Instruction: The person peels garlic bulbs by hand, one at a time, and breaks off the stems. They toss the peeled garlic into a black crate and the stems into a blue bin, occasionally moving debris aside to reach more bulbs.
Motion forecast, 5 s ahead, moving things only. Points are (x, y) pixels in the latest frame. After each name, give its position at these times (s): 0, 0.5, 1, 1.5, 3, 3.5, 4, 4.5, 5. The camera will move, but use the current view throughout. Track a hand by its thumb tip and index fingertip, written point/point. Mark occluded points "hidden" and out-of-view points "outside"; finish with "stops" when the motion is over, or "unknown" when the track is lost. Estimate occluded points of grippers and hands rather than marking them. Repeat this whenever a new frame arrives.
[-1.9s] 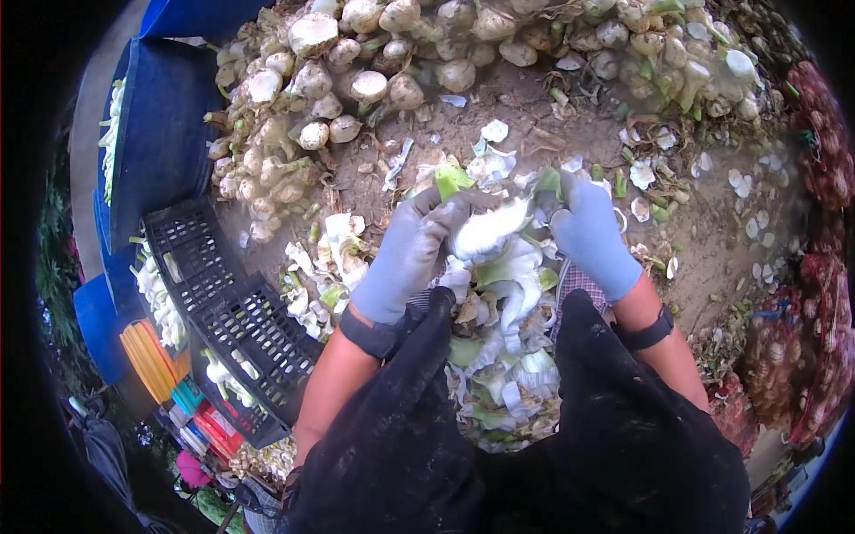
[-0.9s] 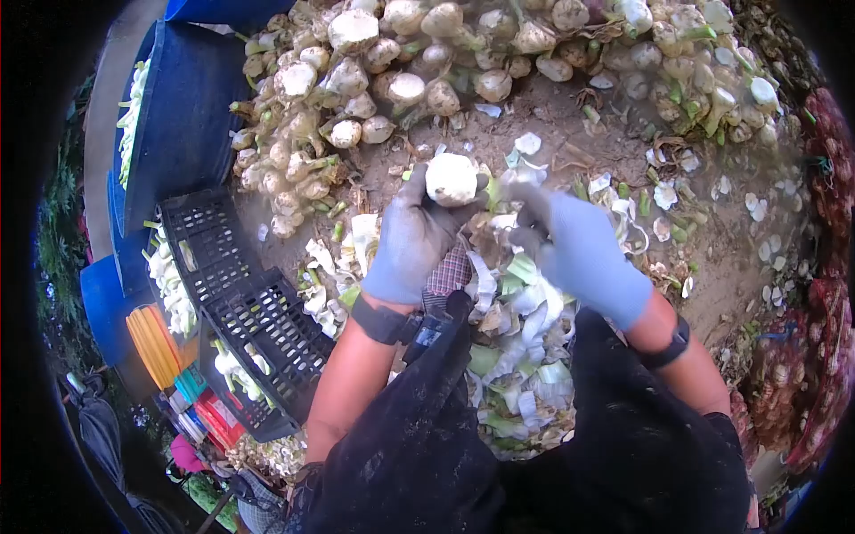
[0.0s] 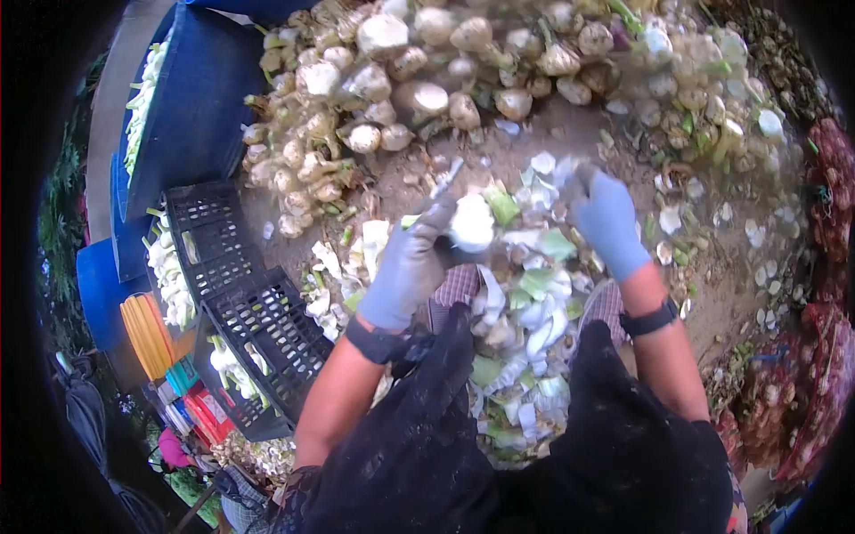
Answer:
garlic bulb with green stem: (464, 111) (478, 163) (494, 227) (500, 219) hidden hidden hidden hidden hidden
garlic bulb with trimmed base: (429, 99) (429, 99) (429, 99) (429, 99) hidden (491, 235) (494, 219) (498, 224) (405, 182)
left hand: (425, 196)/(452, 194) (331, 147)/(349, 142) (508, 261)/(491, 200) (504, 220)/(513, 212) (337, 160)/(345, 139) (498, 256)/(495, 205) (457, 198)/(510, 206) (501, 228)/(493, 194) (359, 165)/(402, 157)
right hand: (559, 197)/(561, 190) (453, 136)/(447, 132) (514, 206)/(521, 230) (533, 236)/(527, 230) (460, 148)/(451, 132) (506, 201)/(509, 233) (529, 225)/(546, 218) (514, 250)/(508, 240) (554, 355)/(543, 338)

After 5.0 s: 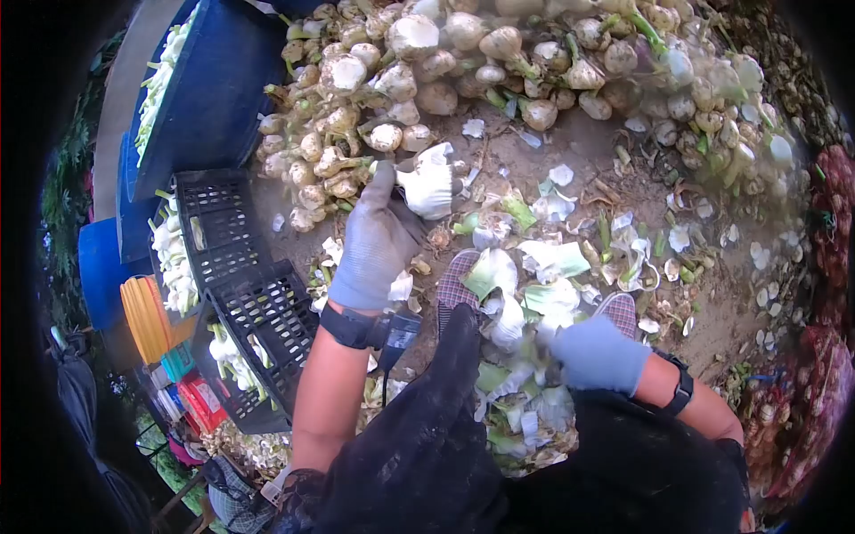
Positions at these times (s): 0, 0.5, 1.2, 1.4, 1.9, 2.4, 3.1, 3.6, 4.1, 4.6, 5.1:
garlic bulb with green stem: (538, 113) (538, 113) (498, 206) (525, 240) (518, 234) (517, 232) outside hidden hidden hidden hidden
garlic bulb with pale green stem: (594, 105) (594, 105) (594, 105) (594, 105) (594, 105) (594, 105) (594, 105) (530, 187) (537, 240) (535, 228) (517, 243)
left hand: (386, 163)/(429, 159) (365, 148)/(396, 138) (520, 213)/(510, 179) (548, 268)/(537, 209) (506, 206)/(545, 208) (537, 225)/(533, 203) outside (556, 176)/(545, 150) (559, 262)/(561, 219) (560, 232)/(560, 208) (555, 247)/(545, 220)
right hand: (563, 364)/(553, 347) (512, 352)/(487, 351) (531, 199)/(531, 176) (554, 205)/(547, 226) (564, 241)/(566, 232) (551, 255)/(545, 252) (569, 348)/(535, 310) (560, 190)/(562, 147) (585, 231)/(571, 249) (578, 237)/(583, 213) (557, 269)/(549, 261)

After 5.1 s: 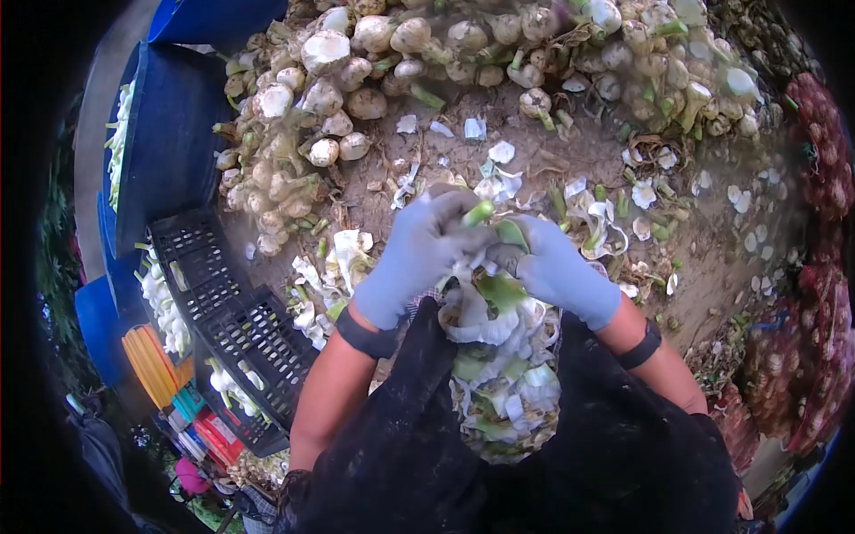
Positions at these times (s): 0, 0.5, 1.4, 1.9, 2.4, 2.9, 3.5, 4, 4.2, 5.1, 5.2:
garlic bulb with pale green stem: (465, 230) (442, 200) hidden hidden hidden hidden hidden hidden hidden hidden hidden
small garlic bulb with stem: (536, 103) (536, 103) (496, 159) (481, 202) (480, 219) (472, 216) (428, 192) hidden hidden hidden hidden
garlic bulb with long green stem: (526, 73) (526, 73) (526, 73) (526, 73) (526, 73) (526, 73) (526, 73) (522, 69) (514, 110) (499, 218) (494, 219)
left hand: (484, 229)/(474, 203) (413, 176)/(449, 176) (490, 196)/(481, 143) (497, 230)/(487, 185) (459, 205)/(489, 195) (462, 204)/(453, 185) (395, 178)/(417, 174) (408, 75)/(429, 70) (463, 154)/(461, 143) (508, 241)/(503, 190) (495, 220)/(495, 184)
right hand: (494, 251)/(487, 244) (492, 257)/(496, 230) (513, 155)/(507, 141) (503, 208)/(496, 222) (526, 231)/(521, 215) (498, 239)/(489, 224) (519, 355)/(507, 330) (534, 97)/(530, 71) (519, 120)/(518, 98) (523, 196)/(523, 232) (518, 204)/(522, 236)

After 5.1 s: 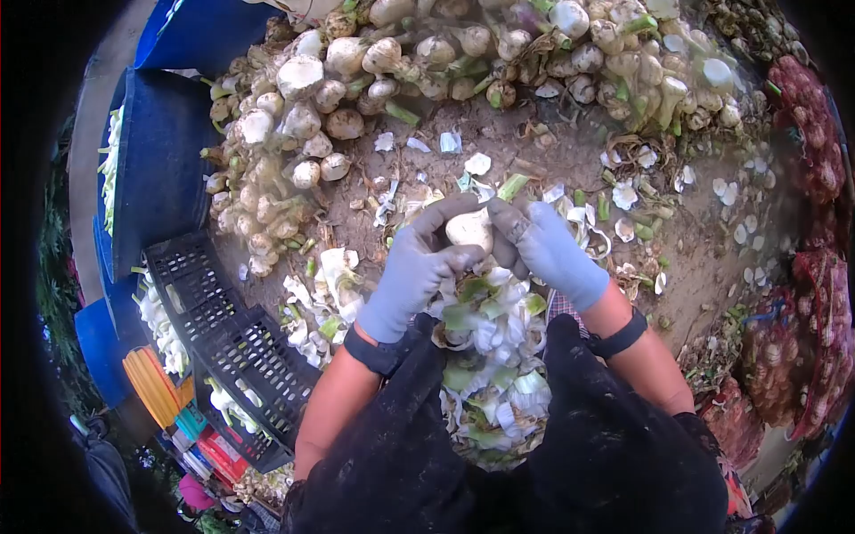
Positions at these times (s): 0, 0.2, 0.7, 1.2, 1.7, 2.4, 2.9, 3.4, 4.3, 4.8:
garlic bulb with long green stem: (469, 232) (464, 234) (448, 212) (455, 232) (433, 234) (236, 28) hidden hidden hidden hidden
small brownish garlic bulb: (501, 95) (501, 95) (501, 95) (501, 95) (501, 95) (501, 95) (457, 186) (465, 224) (462, 209) (466, 244)
left hand: (480, 254)/(474, 204) (465, 235)/(466, 198) (456, 221)/(450, 194) (477, 240)/(471, 216) (410, 211)/(432, 195) (201, 86)/(249, 58) (467, 194)/(451, 157) (478, 242)/(464, 207) (464, 226)/(464, 207) (447, 225)/(456, 215)
right hand: (492, 209)/(495, 244) (488, 217)/(495, 248) (483, 227)/(475, 223) (494, 244)/(487, 228) (498, 337)/(487, 328) (481, 266)/(464, 242) (477, 147)/(473, 143) (486, 217)/(473, 215) (484, 240)/(479, 228) (511, 251)/(512, 243)

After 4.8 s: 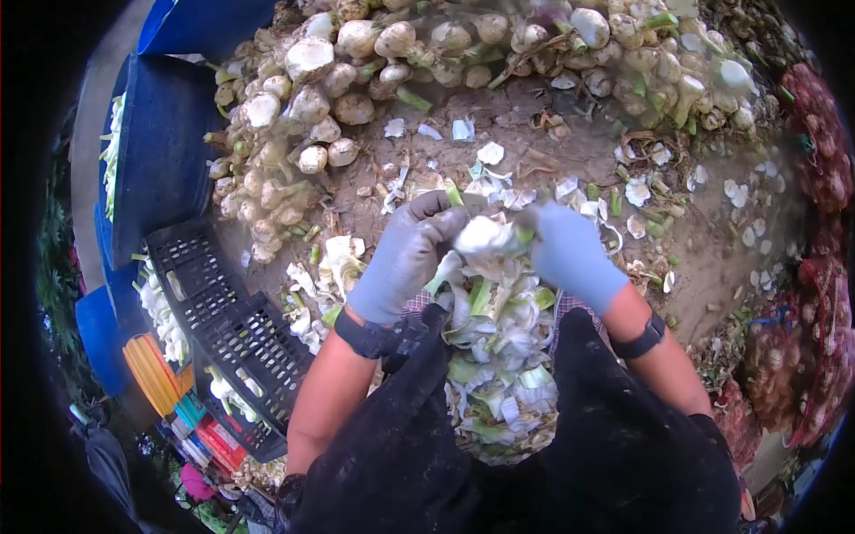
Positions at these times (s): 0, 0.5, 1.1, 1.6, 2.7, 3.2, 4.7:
small brownish garlic bulb: (478, 235) outside hidden hidden hidden hidden hidden
pale garlic bulb with stem: (589, 27) (589, 27) (492, 199) (504, 239) (470, 222) (357, 101) hidden
small garlic bulb with green stem: hidden hidden (582, 137) (582, 137) (582, 137) (582, 137) (498, 209)
left hand: (461, 214)/(471, 205) (190, 80)/(222, 43) (507, 217)/(495, 183) (514, 270)/(504, 208) (479, 222)/(478, 207) (288, 121)/(329, 102) (500, 207)/(527, 196)
right hand: (524, 243)/(525, 235) (563, 195)/(544, 151) (527, 216)/(527, 166) (527, 228)/(524, 248) (521, 245)/(504, 221) (541, 336)/(526, 306) (535, 216)/(532, 185)

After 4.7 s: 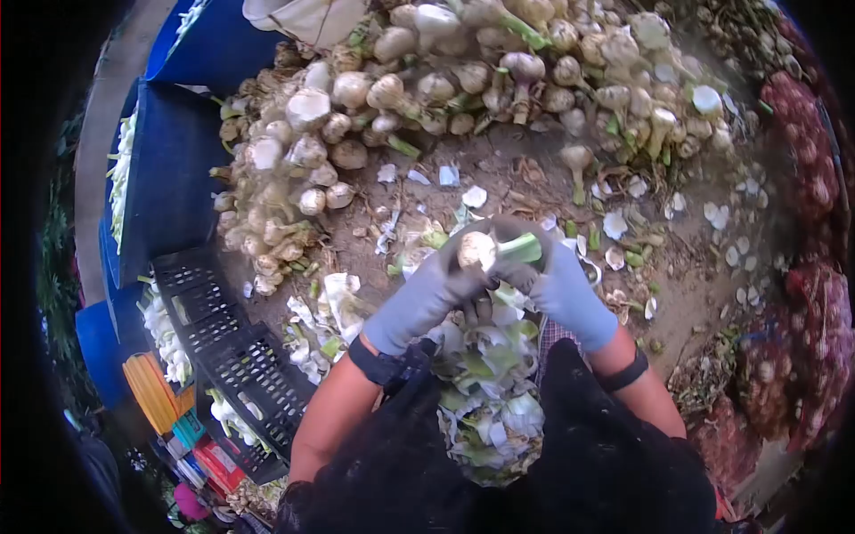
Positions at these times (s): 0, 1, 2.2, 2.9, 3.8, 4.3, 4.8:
small garlic bulb with green stem: (477, 251) (455, 258) hidden hidden hidden hidden hidden
garlic bulb with thick green stem: (576, 158) (576, 158) (576, 158) (486, 266) (460, 252) (467, 257) (256, 80)
left hand: (471, 253)/(501, 239) (423, 226)/(451, 233) (294, 109)/(334, 81) (480, 254)/(481, 249) (433, 233)/(479, 235) (477, 258)/(465, 232) (207, 110)/(241, 85)
right hand: (507, 258)/(505, 230) (488, 267)/(482, 234) (589, 187)/(598, 179) (497, 269)/(497, 250) (491, 263)/(498, 250) (481, 279)/(477, 276) (522, 353)/(514, 333)

